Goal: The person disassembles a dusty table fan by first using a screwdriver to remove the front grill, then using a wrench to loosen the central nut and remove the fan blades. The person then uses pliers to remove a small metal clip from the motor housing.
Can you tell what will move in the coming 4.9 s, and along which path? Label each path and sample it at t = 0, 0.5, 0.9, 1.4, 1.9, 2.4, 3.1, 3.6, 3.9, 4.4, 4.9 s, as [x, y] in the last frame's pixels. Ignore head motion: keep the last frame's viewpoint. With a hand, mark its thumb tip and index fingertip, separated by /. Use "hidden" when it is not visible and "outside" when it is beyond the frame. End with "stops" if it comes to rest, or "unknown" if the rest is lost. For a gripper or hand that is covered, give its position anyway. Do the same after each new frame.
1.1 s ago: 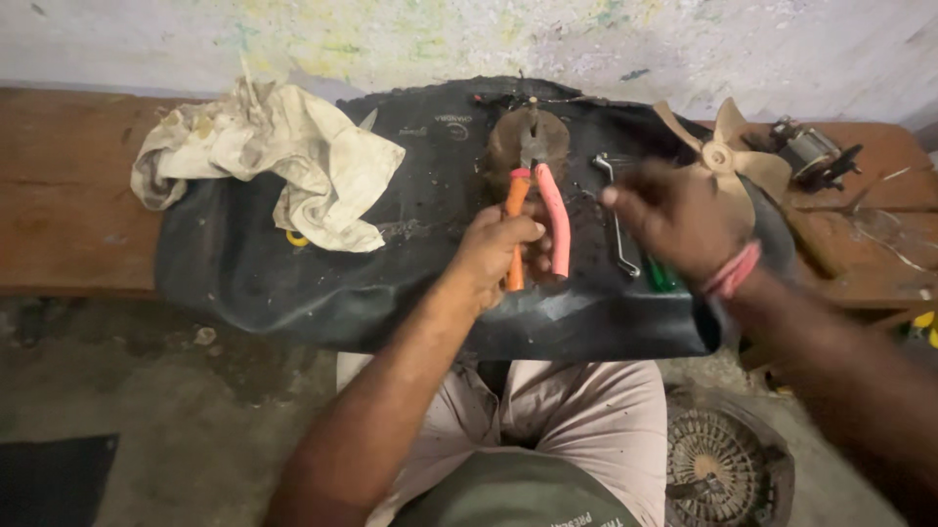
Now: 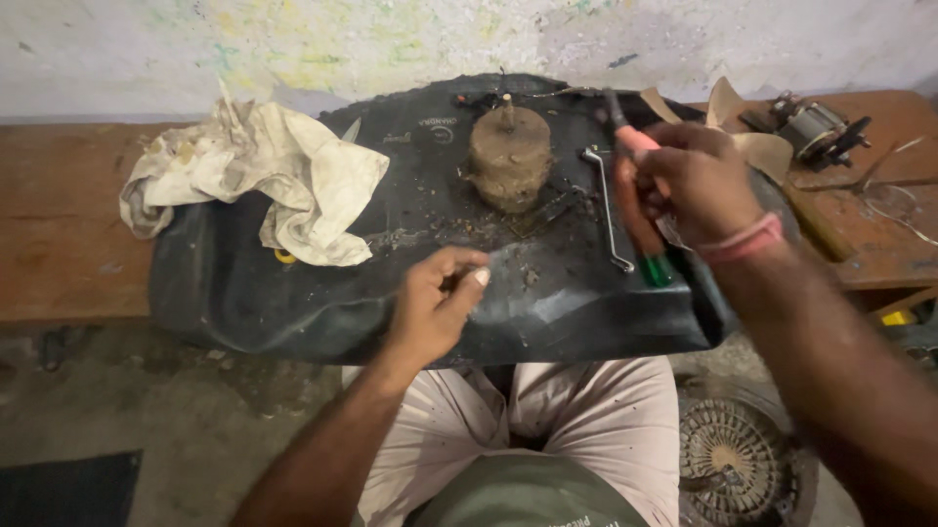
pliers with pink and orange handles: [630, 158] [591, 154] stops
dirty white rag: [264, 173] [264, 173] [241, 171] [204, 141] [359, 263] [264, 181] [258, 172] stops
dusty brown fan motor: [510, 155] [510, 155] [510, 155] [510, 155] [510, 155] [510, 155] [517, 157] [513, 150] [505, 143] [510, 163] [507, 177]
small dark metal blade: [555, 208] [555, 208] [555, 208] [555, 208] [555, 208] [555, 208] [555, 208] [531, 194] [520, 187] [557, 169] [565, 172]
left hand: [484, 277]/[486, 265] [391, 229]/[381, 215] [324, 167]/[309, 149] [132, 99]/[172, 110] [404, 204]/[392, 186] [283, 129]/[211, 80] [515, 192]/[510, 75] [516, 192]/[516, 74] [517, 181]/[491, 65] [519, 203]/[496, 82] [499, 190]/[501, 91]
right hand: [638, 154]/[634, 150] [579, 164]/[592, 134] [485, 308]/[484, 278] [516, 235]/[509, 230] [432, 297]/[404, 254] [550, 278]/[551, 247] [574, 264]/[555, 236] [555, 235]/[535, 214] [558, 244]/[541, 222] [568, 213]/[571, 177] [585, 207]/[573, 185]

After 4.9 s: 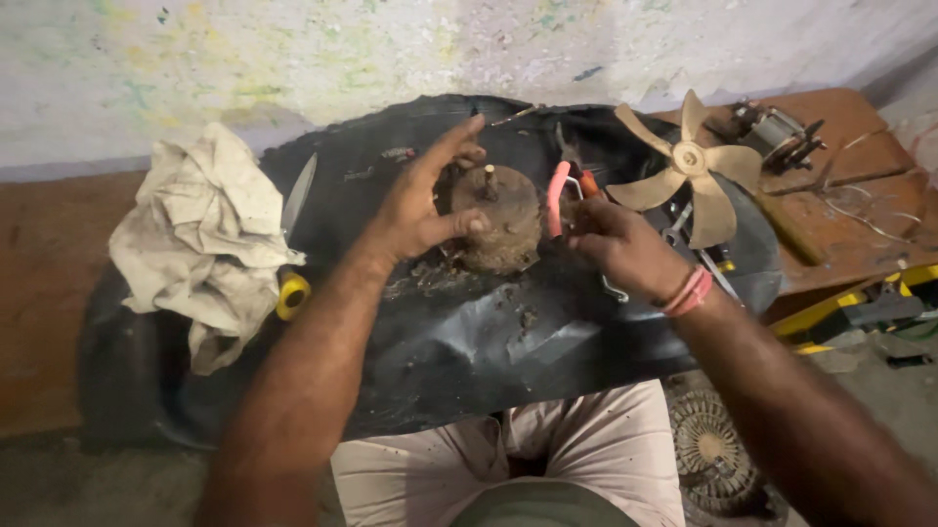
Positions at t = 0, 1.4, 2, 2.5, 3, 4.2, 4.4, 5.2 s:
small dark metal blade: [570, 222] [525, 195] [534, 181] [520, 186] hidden [521, 177] [514, 179] [545, 174]
left hand: [486, 231]/[475, 121] [505, 244]/[493, 160] [504, 249]/[494, 151] [511, 248]/[480, 124] [512, 241]/[476, 119] [522, 242]/[465, 162] [521, 243]/[466, 161] [498, 243]/[488, 159]
right hand: [573, 236]/[556, 211] [546, 210]/[537, 190] [572, 190]/[544, 167] [544, 199]/[527, 179] [519, 207]/[512, 179] [542, 185]/[528, 175] [534, 184]/[515, 175] [559, 191]/[548, 171]

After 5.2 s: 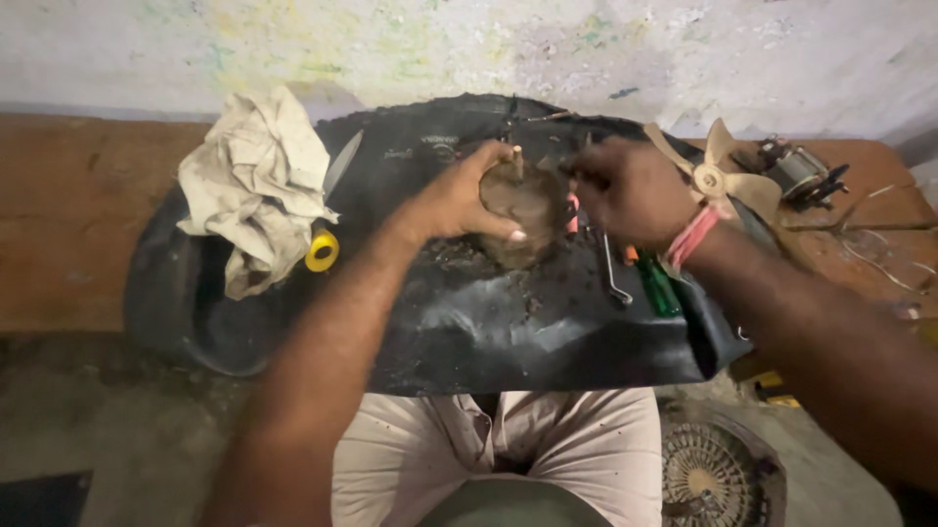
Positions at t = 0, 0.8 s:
small dark metal blade: [566, 170] [544, 182]
left hand: [514, 233]/[516, 155] [537, 237]/[486, 161]
right hand: [577, 188]/[570, 169] [576, 197]/[551, 183]

